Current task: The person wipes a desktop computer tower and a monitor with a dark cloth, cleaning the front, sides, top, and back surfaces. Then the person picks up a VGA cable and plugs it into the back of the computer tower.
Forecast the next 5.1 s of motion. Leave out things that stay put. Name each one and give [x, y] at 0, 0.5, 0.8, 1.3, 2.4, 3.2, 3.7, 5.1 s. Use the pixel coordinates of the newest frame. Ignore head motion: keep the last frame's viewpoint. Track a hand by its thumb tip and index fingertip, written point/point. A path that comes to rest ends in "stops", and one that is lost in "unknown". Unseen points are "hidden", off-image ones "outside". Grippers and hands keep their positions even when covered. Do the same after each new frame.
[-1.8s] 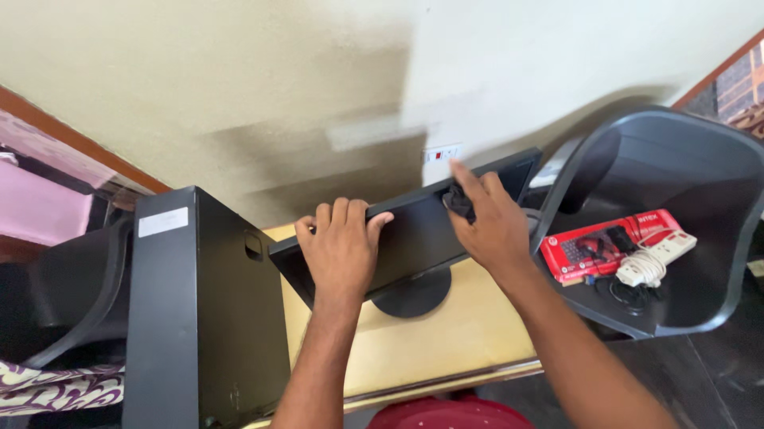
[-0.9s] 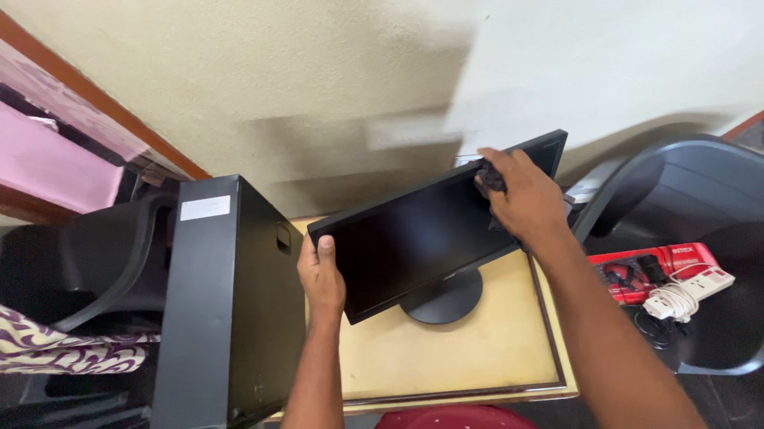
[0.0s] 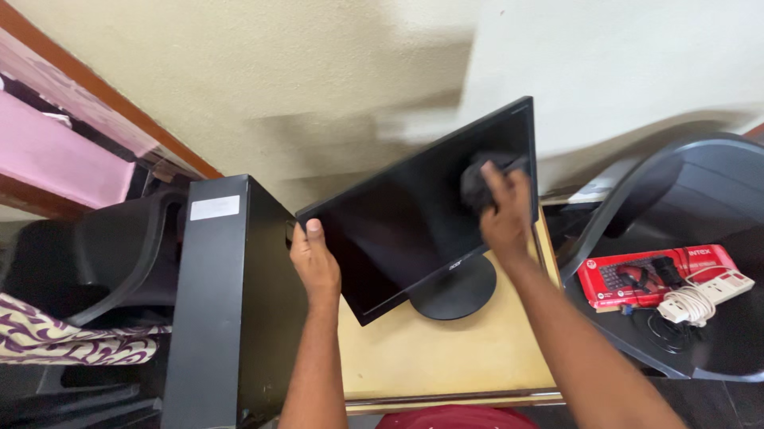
black computer monitor: [418, 222] [435, 223] [439, 227] [440, 220] [438, 216] [444, 213] [433, 212] [449, 214]
dark grey cloth: [487, 181] [397, 256] [478, 189] [433, 239] [411, 233] [434, 256] [495, 219] [514, 264]
left hand: [314, 219]/[322, 213] [318, 218]/[328, 211] [328, 215]/[336, 207] [327, 211]/[336, 205] [333, 213]/[323, 191] [332, 212]/[323, 193] [331, 214]/[322, 197] [349, 214]/[338, 196]
right hand: [494, 205]/[487, 167] [391, 302]/[378, 283] [460, 215]/[475, 192] [423, 280]/[411, 274] [390, 267]/[379, 256] [421, 295]/[415, 289] [481, 256]/[488, 229] [495, 273]/[494, 253]

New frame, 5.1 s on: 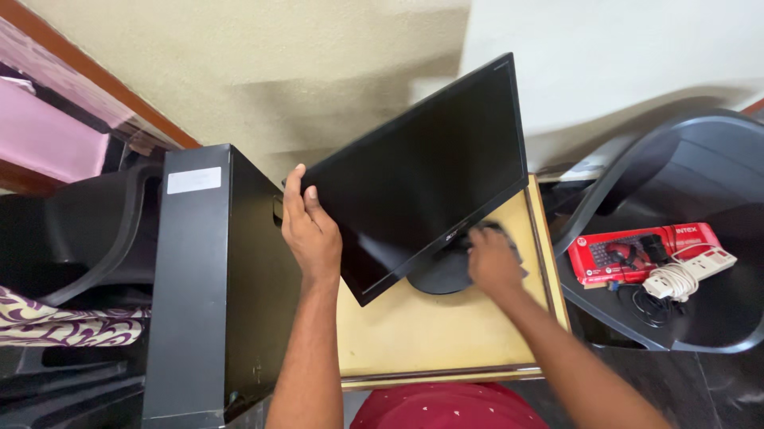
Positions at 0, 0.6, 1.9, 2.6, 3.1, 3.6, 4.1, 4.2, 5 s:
black computer monitor: [418, 186] [418, 187] [427, 179] [429, 182] [430, 183] [428, 186] [424, 189] [427, 187] [450, 192]
dark grey cloth: [492, 238] [487, 237] [533, 222] [531, 185] [519, 188] [481, 190] [511, 173] [511, 167] [473, 219]
left hand: [310, 186]/[298, 166] [312, 188]/[301, 167] [313, 192]/[301, 174] [315, 193]/[304, 173] [318, 192]/[306, 172] [318, 194]/[309, 175] [320, 193]/[311, 172] [320, 192]/[310, 172] [342, 193]/[334, 174]
right hand: [472, 248]/[472, 228] [468, 261]/[464, 240] [551, 198]/[552, 188] [516, 200]/[531, 173] [508, 206]/[518, 182] [480, 213]/[482, 176] [504, 194]/[511, 160] [502, 194]/[507, 160] [469, 252]/[461, 216]

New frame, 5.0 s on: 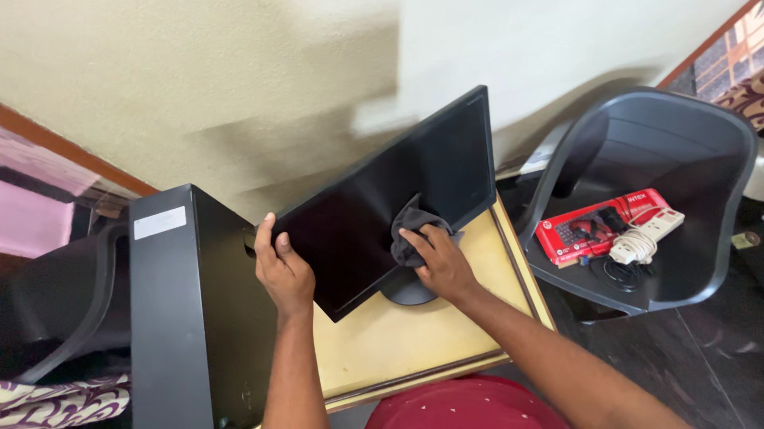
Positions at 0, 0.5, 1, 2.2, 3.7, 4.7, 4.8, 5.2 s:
black computer monitor: [387, 212] [402, 236] [382, 258] [410, 284] [308, 337] [321, 341] [322, 338] [317, 333]
dark grey cloth: [418, 231] [429, 247] [525, 193] [500, 300] [296, 325] [306, 235] [326, 233] [349, 250]
left hand: [280, 233]/[268, 216] [288, 241]/[264, 221] [267, 257]/[252, 232] [418, 280]/[366, 252] [276, 368]/[256, 334] [299, 367]/[239, 338] [297, 367]/[235, 340] [293, 371]/[232, 346]
right hand: [421, 263]/[405, 231] [437, 272]/[434, 232] [526, 224]/[528, 187] [492, 301]/[466, 270] [336, 352]/[283, 351] [325, 252]/[299, 223] [339, 251]/[324, 223] [365, 293]/[341, 267]

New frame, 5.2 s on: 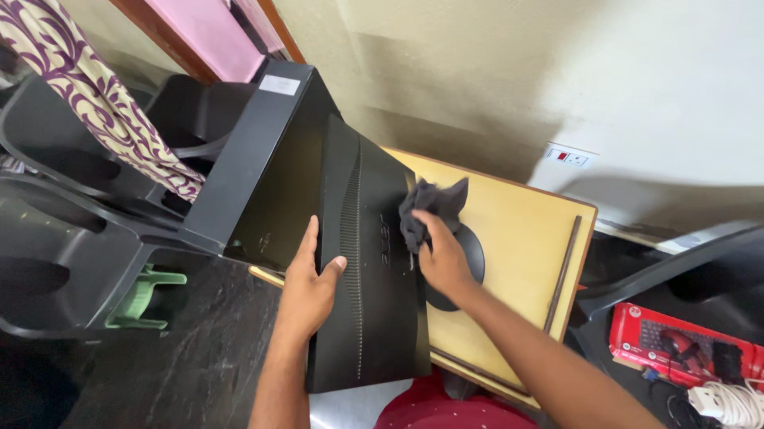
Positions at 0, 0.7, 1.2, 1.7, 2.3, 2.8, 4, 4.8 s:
black computer monitor: [372, 248] [369, 253] [369, 251] [366, 248] [366, 251] [368, 246] [375, 255] [395, 251]
dark grey cloth: [430, 207] [460, 264] [475, 270] [465, 277] [440, 236] [450, 246] [468, 225] [489, 333]
left hand: [343, 261]/[313, 219] [344, 257]/[315, 215] [349, 256]/[321, 213] [343, 252]/[311, 214] [341, 253]/[308, 212] [342, 254]/[312, 216] [358, 258]/[324, 216] [386, 259]/[375, 210]
right hand: [421, 248]/[415, 217] [475, 304]/[457, 284] [466, 320]/[452, 296] [456, 310]/[450, 286] [444, 250]/[441, 232] [459, 251]/[453, 233] [467, 248]/[455, 232] [489, 303]/[480, 290]

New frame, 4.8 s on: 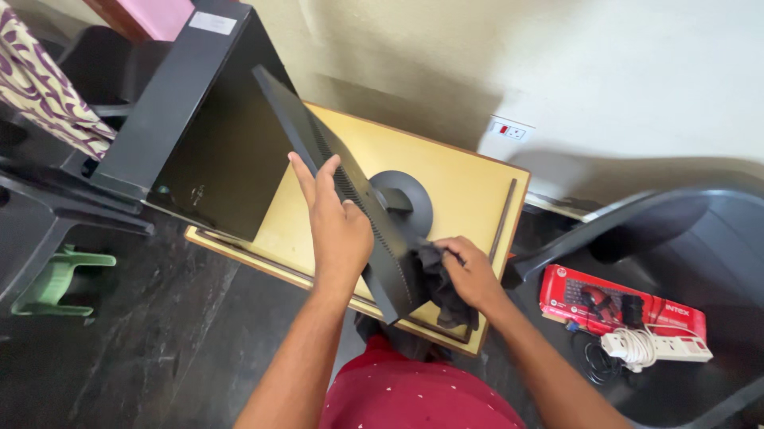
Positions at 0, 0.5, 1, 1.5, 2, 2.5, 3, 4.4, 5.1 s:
black computer monitor: [353, 203] [369, 179] [401, 200] [417, 208] [417, 208] [441, 212] [436, 206] [429, 203] [408, 183]
dark grey cloth: [444, 284] [467, 288] [508, 257] [574, 266] [514, 213] [373, 191] [448, 198] [388, 164] [423, 197]
left hand: [343, 207]/[331, 155] [394, 194]/[371, 143] [431, 190]/[417, 149] [369, 152]/[341, 137] [360, 165]/[323, 149] [327, 157]/[313, 133] [293, 153]/[287, 115] [282, 169]/[271, 112] [310, 195]/[293, 139]
right hand: [444, 255]/[437, 244] [433, 317]/[441, 262] [479, 290]/[476, 252] [543, 263]/[579, 204] [525, 200]/[540, 180] [386, 181]/[382, 153] [397, 166]/[396, 149] [399, 178]/[386, 145] [428, 221]/[420, 197]

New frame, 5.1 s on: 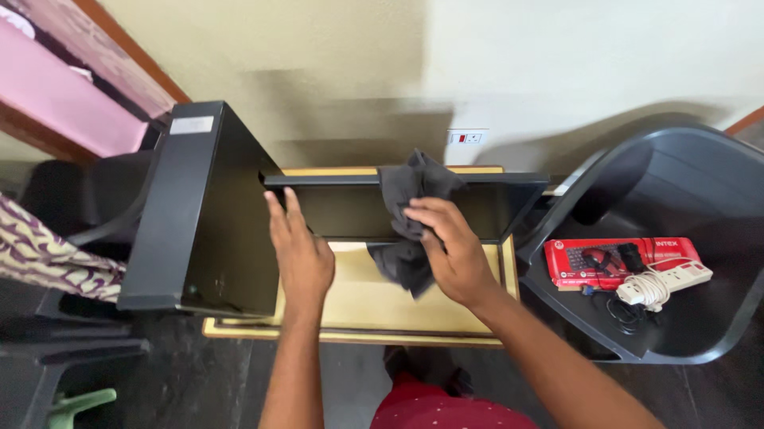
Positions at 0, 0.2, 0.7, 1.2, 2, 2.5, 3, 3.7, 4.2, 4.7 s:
black computer monitor: [403, 207] [398, 226] [398, 226] [398, 226] [398, 226] hidden hidden hidden hidden hidden
dark grey cloth: [413, 214] [437, 277] [446, 328] [525, 421] outside outside outside outside hidden hidden
left hand: [312, 236]/[287, 189] [392, 288]/[369, 243] [426, 323]/[430, 300] outside/[506, 369] outside outside outside outside outside outside
right hand: [423, 234]/[410, 215] [444, 278]/[434, 259] [450, 352]/[465, 301] [527, 421]/[538, 384] outside outside outside outside outside outside

